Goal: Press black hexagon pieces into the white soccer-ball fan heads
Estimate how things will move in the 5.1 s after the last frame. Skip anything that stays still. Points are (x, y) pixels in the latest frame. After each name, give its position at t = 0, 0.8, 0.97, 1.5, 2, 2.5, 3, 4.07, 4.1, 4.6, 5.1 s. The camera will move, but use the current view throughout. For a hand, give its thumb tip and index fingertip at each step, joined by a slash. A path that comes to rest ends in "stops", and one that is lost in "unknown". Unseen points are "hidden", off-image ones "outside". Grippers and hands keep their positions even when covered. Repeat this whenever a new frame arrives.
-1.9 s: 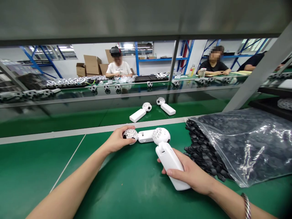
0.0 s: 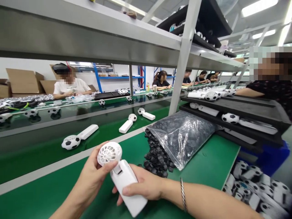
white soccer-ball handheld fan: (122, 176) (88, 210) (86, 211) (112, 183) (114, 181) (114, 181) (114, 179) (116, 178) (116, 178) (109, 169) (110, 169)
black hexagon piece: hidden hidden hidden (136, 164) (130, 167) (125, 177) (123, 180) (125, 179) (125, 179) (113, 175) (115, 176)
left hand: (117, 158)/(111, 143) (114, 180)/(116, 163) (111, 191)/(111, 162) (120, 184)/(121, 158) (121, 183)/(121, 158) (125, 184)/(120, 155) (126, 181)/(122, 158) (123, 183)/(121, 159) (121, 183)/(121, 159) (104, 175)/(120, 157) (114, 182)/(122, 158)
right hand: (124, 196)/(117, 177) (139, 169)/(138, 165) (139, 169)/(139, 165) (136, 161)/(136, 162) (133, 166)/(127, 164) (128, 176)/(127, 175) (126, 179)/(129, 178) (128, 164)/(126, 159) (130, 162)/(129, 158) (136, 165)/(135, 164) (131, 168)/(124, 171)

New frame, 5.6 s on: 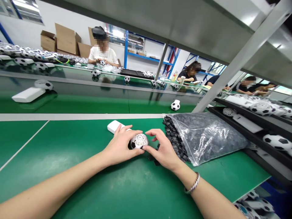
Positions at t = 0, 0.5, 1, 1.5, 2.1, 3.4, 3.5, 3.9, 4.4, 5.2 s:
white soccer-ball handheld fan: (131, 137) (131, 137) (130, 130) (133, 132) (136, 135) (137, 134) (137, 134) (137, 134) (137, 134) (140, 134)
black hexagon piece: (133, 145) (132, 145) (128, 137) (129, 139) hidden hidden hidden hidden hidden hidden
black hexagon piece: (142, 147) (142, 147) (136, 141) (134, 146) (133, 149) (131, 149) (131, 149) (131, 148) (131, 147) hidden
black hexagon piece: hidden hidden hidden (150, 149) hidden (141, 150) (140, 150) (140, 150) (139, 149) (130, 145)
left hand: (142, 151)/(143, 134) (143, 150)/(143, 134) (137, 145)/(138, 129) (139, 152)/(141, 133) (139, 159)/(144, 138) (142, 155)/(144, 141) (142, 155)/(144, 140) (142, 153)/(144, 140) (138, 151)/(142, 139) (139, 149)/(140, 135)
right hand: (145, 147)/(146, 135) (143, 147)/(144, 135) (151, 148)/(152, 145) (152, 151)/(149, 150) (149, 146)/(144, 145) (143, 149)/(142, 150) (143, 148)/(143, 149) (142, 148)/(145, 148) (142, 150)/(146, 149) (150, 148)/(146, 149)

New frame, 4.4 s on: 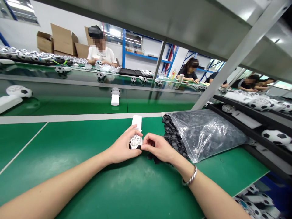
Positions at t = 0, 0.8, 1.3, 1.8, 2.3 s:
white soccer-ball handheld fan: (136, 133) (137, 132) (141, 136) stops
black hexagon piece: (139, 147) (130, 144) (129, 146) stops
black hexagon piece: hidden hidden (149, 141) (146, 143) (138, 146)
right hand: (141, 148)/(146, 147) (149, 147)/(146, 147) (151, 141)/(146, 138) (148, 143)/(146, 143) (141, 146)/(140, 147)

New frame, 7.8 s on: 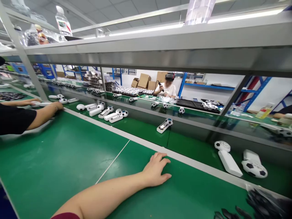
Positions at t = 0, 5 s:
left hand: (170, 178)/(171, 163) (125, 148)/(132, 138)

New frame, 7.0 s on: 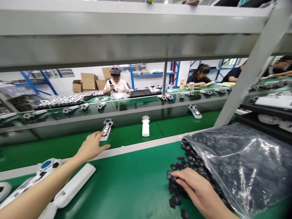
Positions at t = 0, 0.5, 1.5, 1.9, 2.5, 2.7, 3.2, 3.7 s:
soccer-ball fan with open handle: (106, 130) (125, 133) (137, 175) (131, 169) (131, 168) (137, 173) (140, 174) (141, 175)
black hexagon piece: hidden hidden (173, 161) (215, 151) (246, 167) (175, 161) hidden hidden
left hand: (108, 145)/(103, 134) (124, 140)/(121, 134) (142, 182)/(142, 168) (131, 175)/(134, 167) (140, 171)/(137, 157) (148, 178)/(145, 160) (151, 181)/(150, 159) (154, 182)/(152, 157)
right hand: (180, 182)/(172, 176) outside (175, 162)/(173, 162) (223, 156)/(220, 152) (249, 173)/(245, 168) (177, 163)/(175, 163) (172, 163)/(170, 159) (162, 170)/(157, 165)

